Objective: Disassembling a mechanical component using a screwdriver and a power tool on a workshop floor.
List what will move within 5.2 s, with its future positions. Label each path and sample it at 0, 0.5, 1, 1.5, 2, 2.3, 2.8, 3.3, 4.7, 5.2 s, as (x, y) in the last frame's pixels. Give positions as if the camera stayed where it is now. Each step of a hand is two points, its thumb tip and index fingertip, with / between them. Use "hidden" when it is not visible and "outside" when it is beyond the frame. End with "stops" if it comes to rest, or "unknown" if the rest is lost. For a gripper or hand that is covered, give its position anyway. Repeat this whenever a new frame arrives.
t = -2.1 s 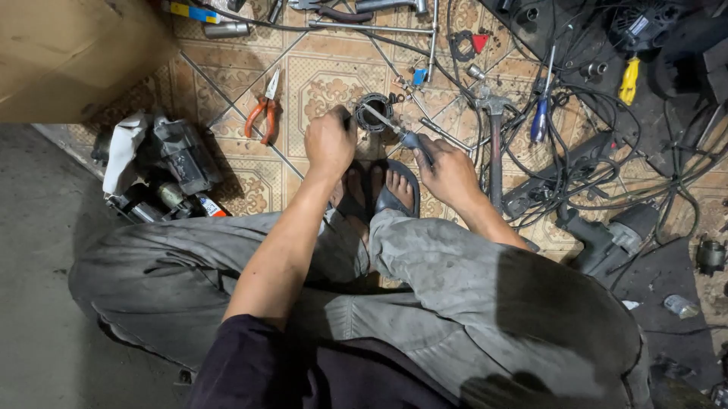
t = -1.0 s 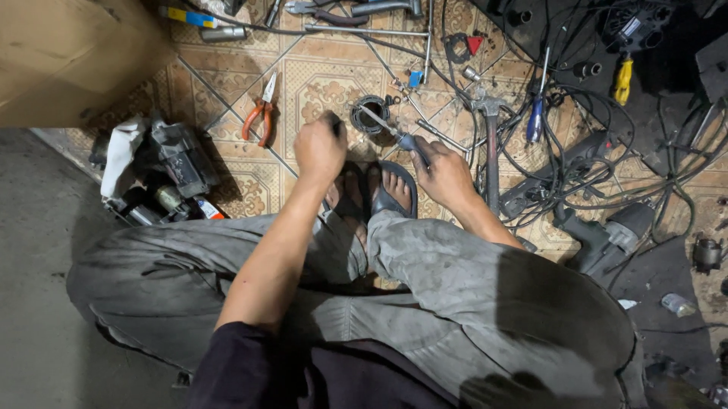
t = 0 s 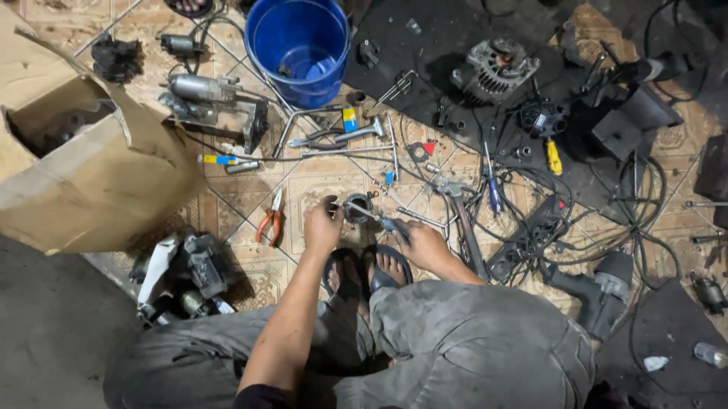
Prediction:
left hand: (340, 210)/(334, 200) (340, 209)/(339, 209) (340, 212)/(337, 213) (341, 211)/(339, 211) (346, 210)/(340, 205) (346, 210)/(338, 203) (346, 209)/(339, 203) (344, 210)/(342, 208) (358, 222)/(353, 223) (345, 205)/(343, 204)

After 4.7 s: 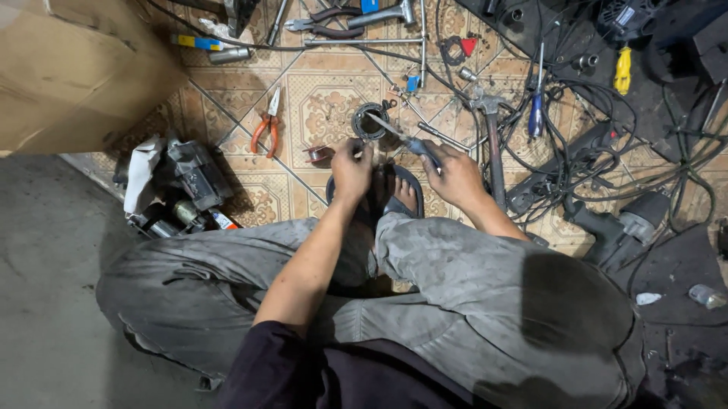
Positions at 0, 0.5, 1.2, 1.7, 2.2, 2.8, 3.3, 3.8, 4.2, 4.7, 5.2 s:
small red spool of solder wire: (320, 155) (320, 155) (307, 149) (298, 144) hidden hidden hidden hidden hidden hidden hidden
left hand: (370, 146)/(364, 146) (356, 124)/(355, 123) (329, 141)/(318, 120) (307, 140)/(291, 133) (330, 134)/(331, 136) (351, 143)/(350, 141) (354, 141)/(352, 138) (355, 141)/(354, 139) (355, 139)/(352, 134) (360, 138)/(356, 133) (362, 140)/(359, 136)

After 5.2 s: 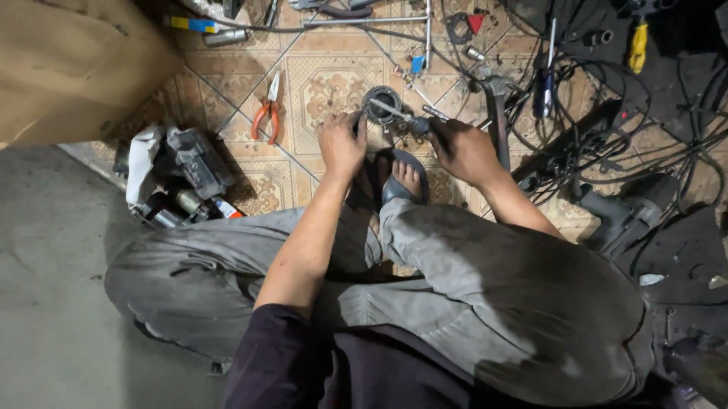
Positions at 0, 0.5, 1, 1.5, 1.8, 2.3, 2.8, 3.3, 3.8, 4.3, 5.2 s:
left hand: (365, 119)/(362, 116) (364, 122)/(361, 120) (367, 116)/(363, 111) (366, 115)/(360, 111) (365, 119)/(359, 114) (342, 110)/(338, 103) (343, 111)/(331, 96) (347, 113)/(341, 97) (356, 113)/(349, 100) (338, 115)/(336, 111) (359, 113)/(354, 102)

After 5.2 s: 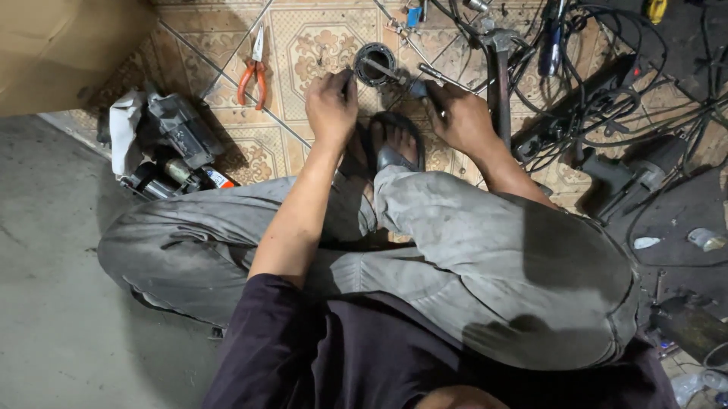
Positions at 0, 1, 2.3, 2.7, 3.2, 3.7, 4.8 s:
soldering iron with blue-grey handle: (415, 86) (415, 89) (412, 88) (414, 87) (459, 67) (477, 63) (422, 79)
small red spool of solder wire: hidden hidden (320, 83) (319, 78) (318, 73) hidden (313, 43)
left hand: (352, 83)/(347, 71) (340, 80)/(335, 76) (353, 77)/(349, 72) (350, 86)/(333, 66) (392, 86)/(370, 37) (384, 88)/(369, 38) (325, 39)/(315, 38)
right hand: (430, 103)/(428, 88) (427, 106)/(428, 90) (427, 104)/(428, 81) (429, 102)/(431, 80) (467, 87)/(471, 67) (483, 82)/(489, 62) (438, 97)/(438, 75)

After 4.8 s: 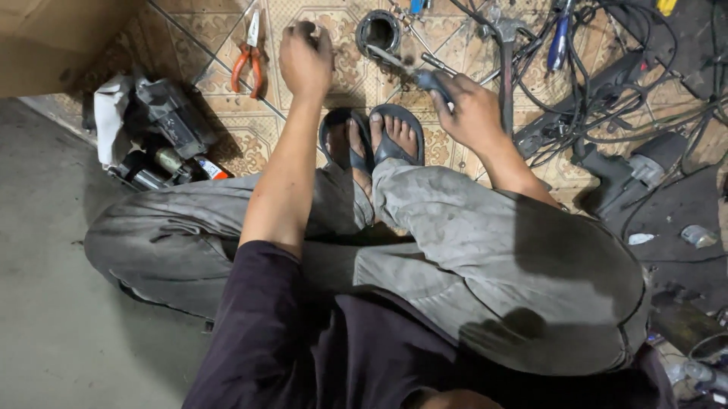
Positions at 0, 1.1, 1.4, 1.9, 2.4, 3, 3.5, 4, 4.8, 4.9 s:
soldering iron with blue-grey handle: (422, 76) (420, 80) (420, 81) (419, 82) (418, 83) (418, 93) (415, 96) (417, 94) stops
small red spool of solder wire: (312, 36) (357, 95) (358, 95) (358, 96) (357, 98) hidden hidden hidden hidden hidden
left hand: (324, 33)/(313, 31) (352, 75)/(351, 68) (352, 72)/(351, 69) (351, 74)/(349, 69) (351, 75)/(351, 72) (349, 91)/(336, 76) (368, 85)/(364, 90) (362, 84)/(360, 82) stops
right hand: (438, 95)/(438, 73) (435, 95)/(436, 76) (434, 95)/(436, 75) (434, 97)/(436, 75) (434, 100)/(436, 77) (430, 115)/(430, 94) (431, 115)/(430, 97) (433, 112)/(432, 87) (433, 106)/(437, 84) (435, 107)/(439, 85)

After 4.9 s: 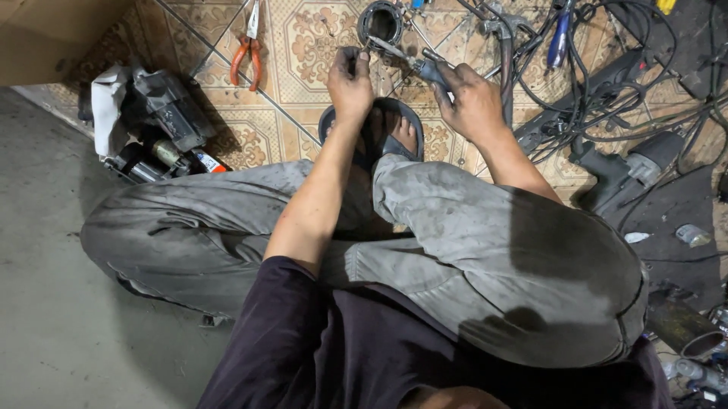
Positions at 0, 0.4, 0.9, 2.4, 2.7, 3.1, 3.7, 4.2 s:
left hand: (363, 57)/(361, 56) (366, 55)/(362, 51) (368, 56)/(364, 54) (365, 54)/(365, 57) (366, 54)/(366, 55) (368, 54)/(366, 55) (368, 56)/(367, 57) (367, 65)/(367, 75)
right hand: (438, 85)/(443, 62) (441, 87)/(443, 62) (441, 86)/(442, 60) (443, 85)/(445, 60) (443, 85)/(446, 61) (445, 86)/(446, 61) (444, 85)/(446, 62) (442, 105)/(441, 82)

